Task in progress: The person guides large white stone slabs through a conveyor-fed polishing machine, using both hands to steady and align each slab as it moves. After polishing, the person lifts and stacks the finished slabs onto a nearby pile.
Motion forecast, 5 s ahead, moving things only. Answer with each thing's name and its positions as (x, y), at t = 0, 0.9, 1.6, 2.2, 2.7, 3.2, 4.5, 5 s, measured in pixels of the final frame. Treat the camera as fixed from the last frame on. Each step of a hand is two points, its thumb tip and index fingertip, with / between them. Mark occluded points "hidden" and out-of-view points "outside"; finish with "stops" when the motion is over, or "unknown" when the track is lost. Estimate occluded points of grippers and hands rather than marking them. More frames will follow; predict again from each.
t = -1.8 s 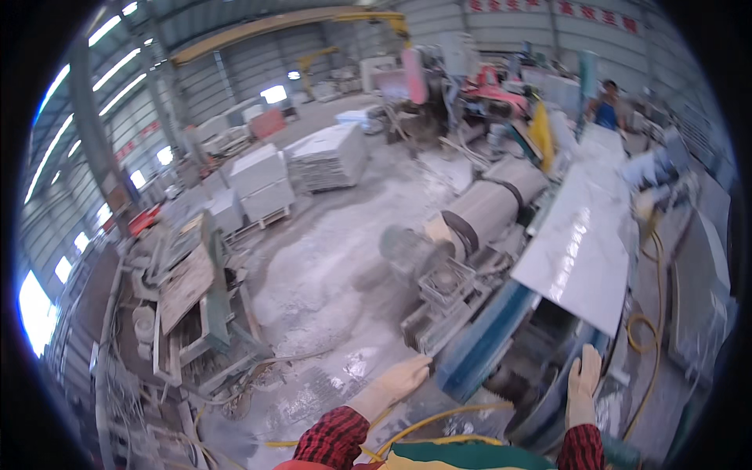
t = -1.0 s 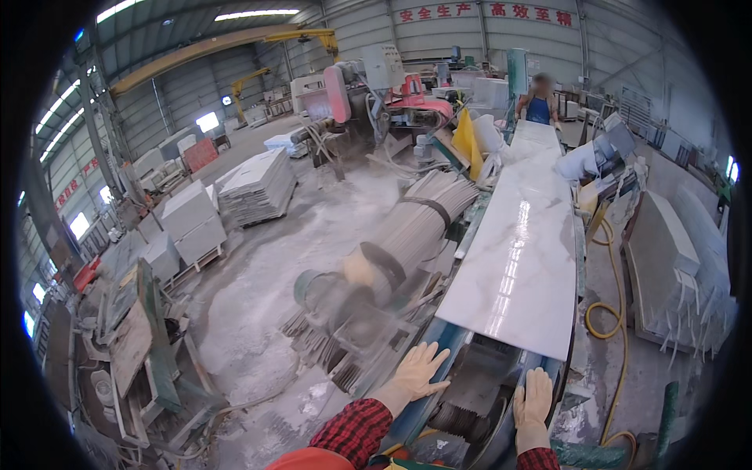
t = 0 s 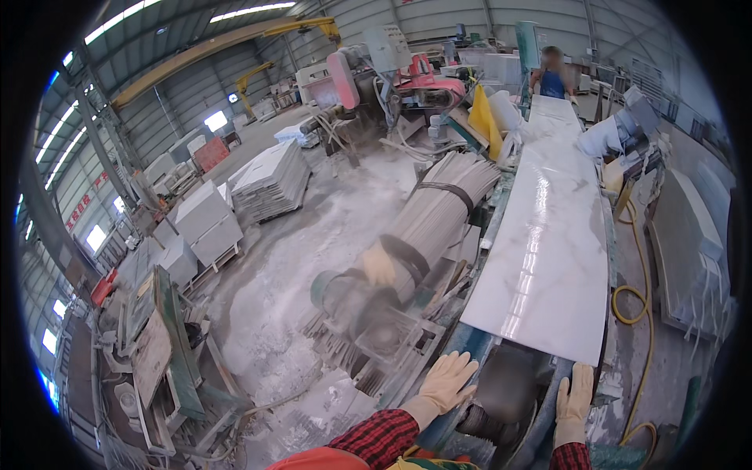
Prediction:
right hand: (566, 382)/(579, 366) (575, 383)/(578, 368) (574, 388)/(577, 373) (574, 391)/(575, 378) (571, 395)/(573, 383) (571, 398)/(573, 386) (567, 407)/(569, 395) (567, 410)/(570, 397)

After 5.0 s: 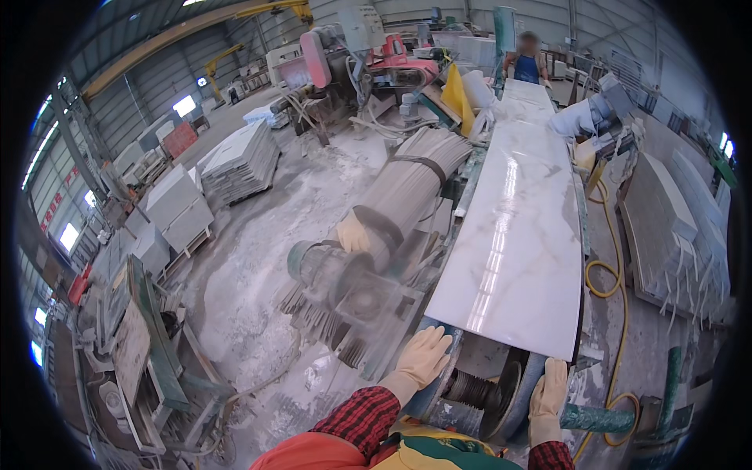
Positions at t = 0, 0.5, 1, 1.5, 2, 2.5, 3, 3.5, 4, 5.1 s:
white polished square marble slab: (512, 273) (512, 273) (512, 273) (512, 273) (512, 273) (512, 273) (512, 273) (512, 273) (521, 351) (551, 397)
right hand: (549, 374)/(551, 361) (546, 378)/(549, 364) (545, 381)/(548, 368) (544, 385)/(547, 373) (539, 386)/(545, 372) (538, 388)/(545, 374) (531, 394)/(537, 378) (484, 360)/(476, 358) (493, 360)/(488, 355) (457, 428)/(452, 424)

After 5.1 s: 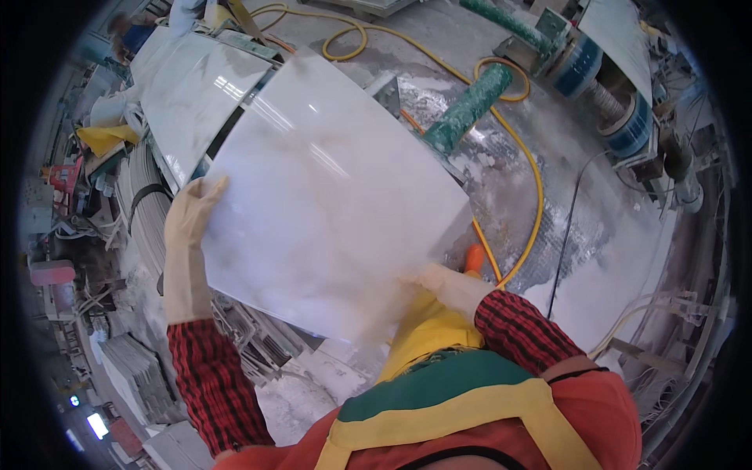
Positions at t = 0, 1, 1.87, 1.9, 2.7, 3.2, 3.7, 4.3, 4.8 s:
white polished square marble slab: (329, 200) (668, 135) (622, 78) (621, 78) (626, 63) (622, 72) (617, 69) (637, 52) (635, 61)
left hand: (227, 180)/(208, 182) (494, 89)/(480, 95) (546, 62)/(530, 71) (546, 62)/(530, 70) (553, 54)/(539, 64) (547, 57)/(533, 67) (538, 69)/(537, 84) (542, 61)/(545, 75) (541, 61)/(544, 74)
right hand: (395, 267)/(391, 269) (626, 179)/(621, 170) (629, 169)/(633, 150) (629, 171)/(633, 152) (638, 148)/(632, 154) (630, 157)/(627, 163) (631, 172)/(629, 160) (571, 77)/(571, 69) (577, 99)/(574, 84)

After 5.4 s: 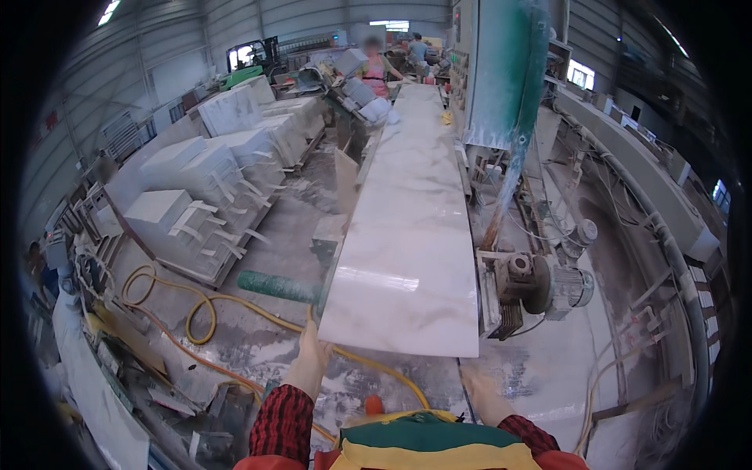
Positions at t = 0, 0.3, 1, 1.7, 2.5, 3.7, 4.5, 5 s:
white polished square marble slab: (403, 286) outside stops
left hand: (308, 321)/(319, 322) (274, 354)/(273, 356) outside outside outside outside outside outside
right hand: (465, 373)/(469, 363) (417, 350)/(407, 350) (420, 341)/(414, 336) outside outside outside outside/(193, 469) outside

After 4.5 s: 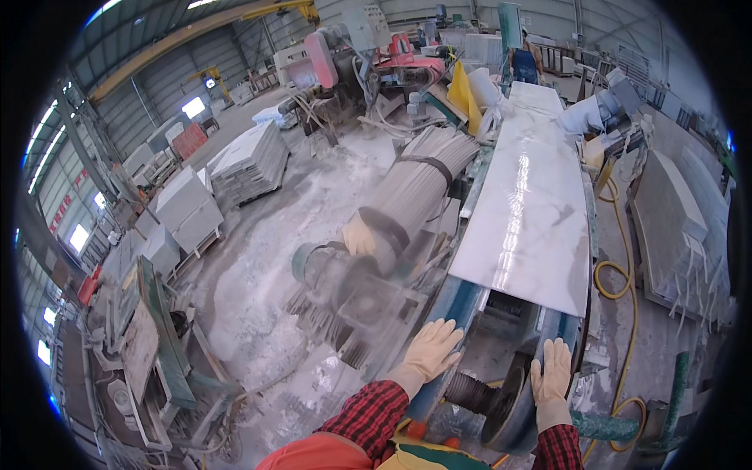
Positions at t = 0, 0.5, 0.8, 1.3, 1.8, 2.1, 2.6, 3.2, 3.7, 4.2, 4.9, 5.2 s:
left hand: (457, 354)/(460, 332) (455, 358)/(458, 335) (453, 360)/(458, 337) (450, 364)/(456, 342) (447, 367)/(453, 348) (446, 368)/(452, 349) (441, 371)/(448, 353) (437, 376)/(444, 354) (450, 338)/(455, 315) (451, 346)/(455, 325) (459, 351)/(460, 333) (478, 354)/(477, 332)
right hand: (536, 366)/(551, 342) (535, 368)/(549, 345) (536, 370)/(548, 350) (534, 373)/(546, 353) (531, 376)/(545, 357) (531, 378)/(545, 359) unknown

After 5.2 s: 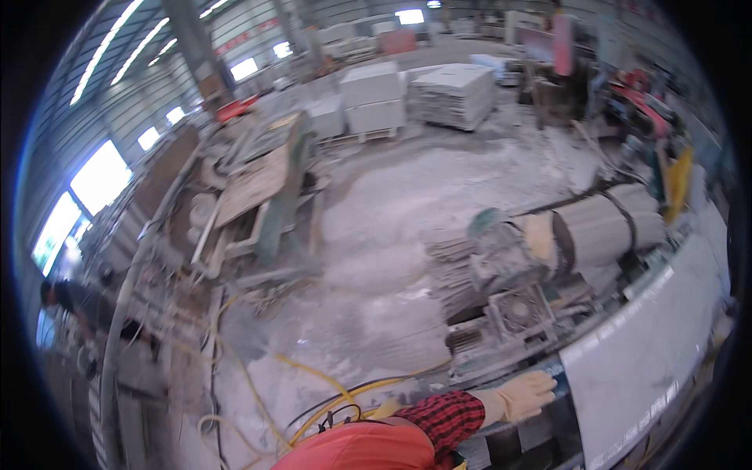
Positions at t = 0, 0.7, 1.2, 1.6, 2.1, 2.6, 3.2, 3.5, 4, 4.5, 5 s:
left hand: (534, 413)/(550, 396) (532, 419)/(541, 400) (528, 421)/(538, 402) (524, 422)/(536, 402) (520, 421)/(532, 404) (520, 414)/(540, 398) (505, 411)/(530, 392) (502, 410)/(527, 392) (499, 411)/(524, 392) (495, 415)/(521, 396) (489, 419)/(518, 397)
right hand: outside/(577, 467) (564, 465)/(578, 459) (561, 467)/(575, 461) outside/(571, 465) outside outside outside outside (536, 468)/outside (547, 465)/(542, 469) (549, 466)/(540, 469)

